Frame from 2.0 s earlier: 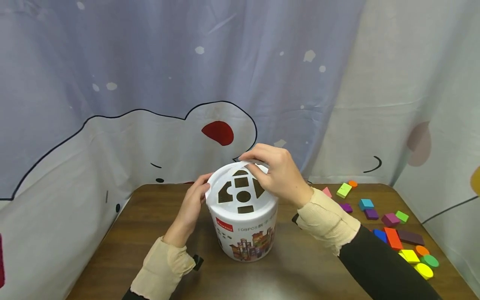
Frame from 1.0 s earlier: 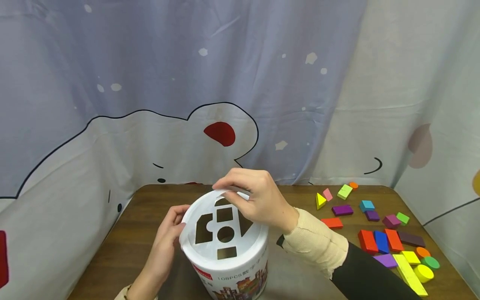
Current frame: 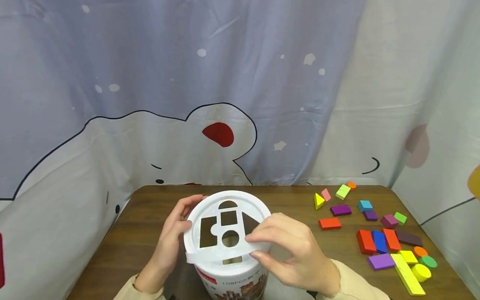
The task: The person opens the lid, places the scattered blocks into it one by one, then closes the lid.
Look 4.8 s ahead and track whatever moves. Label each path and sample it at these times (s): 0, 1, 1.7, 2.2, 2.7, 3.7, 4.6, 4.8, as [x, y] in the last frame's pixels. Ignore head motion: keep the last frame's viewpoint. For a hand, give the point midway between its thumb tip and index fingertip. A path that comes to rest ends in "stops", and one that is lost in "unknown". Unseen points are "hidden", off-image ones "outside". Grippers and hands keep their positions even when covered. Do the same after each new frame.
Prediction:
white shape-sorter lid: [229, 231] [229, 231] [229, 231] [226, 224] [226, 223] [225, 221] [229, 218] [235, 216]
left hand: [195, 209] [202, 200] [201, 198] [199, 197] [197, 198] [194, 198] unknown
right hand: [248, 243] [253, 272] [267, 235] [250, 206] [252, 207] [251, 205] [259, 205] [267, 199]

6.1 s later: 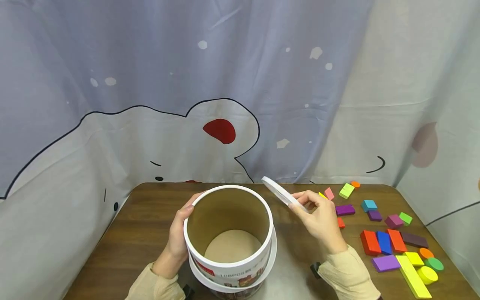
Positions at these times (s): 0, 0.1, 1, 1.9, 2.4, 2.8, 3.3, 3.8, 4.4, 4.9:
white shape-sorter lid: hidden [283, 200] [289, 207] stops
red rectangular block: [340, 223] [340, 223] [340, 223] [333, 224] [330, 224] [329, 223] [316, 200] [277, 188] [229, 209] [228, 222]

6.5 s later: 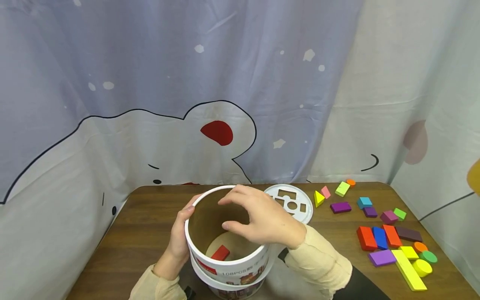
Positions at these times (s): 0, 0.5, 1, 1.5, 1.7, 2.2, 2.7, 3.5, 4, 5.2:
red rectangular block: [367, 238] [367, 238] [366, 236] [365, 235] [364, 234] [356, 230] [318, 213] [243, 208] [228, 221] [232, 259]
right hand: [220, 213] [269, 195] [326, 218] [357, 232] [357, 231] [350, 226] [311, 207] [239, 203] [224, 217] [214, 223]

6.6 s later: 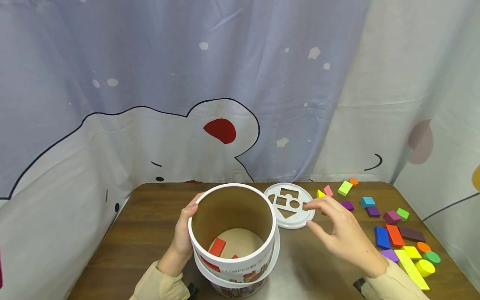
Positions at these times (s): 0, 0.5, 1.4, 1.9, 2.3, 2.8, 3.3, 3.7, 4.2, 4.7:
light purple rectangular block: [389, 255] [389, 255] [381, 262] [341, 237] [299, 214] [257, 209] [231, 213] [231, 213] [234, 249] [234, 249]
right hand: [301, 214] [351, 248] [368, 260] [331, 233] [292, 212] [250, 206] [224, 211] [224, 212] [219, 218] [217, 218]

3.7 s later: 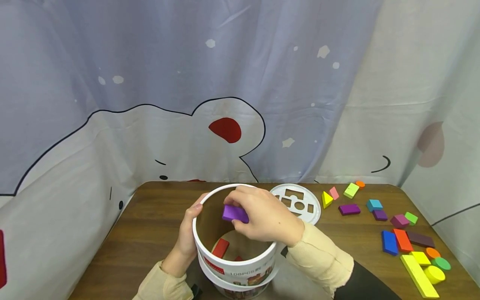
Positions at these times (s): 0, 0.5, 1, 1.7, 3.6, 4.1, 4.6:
light purple rectangular block: [235, 214] [238, 251] stops
long yellow plank block: [419, 276] [419, 276] [419, 276] [419, 276] hidden hidden [391, 260]

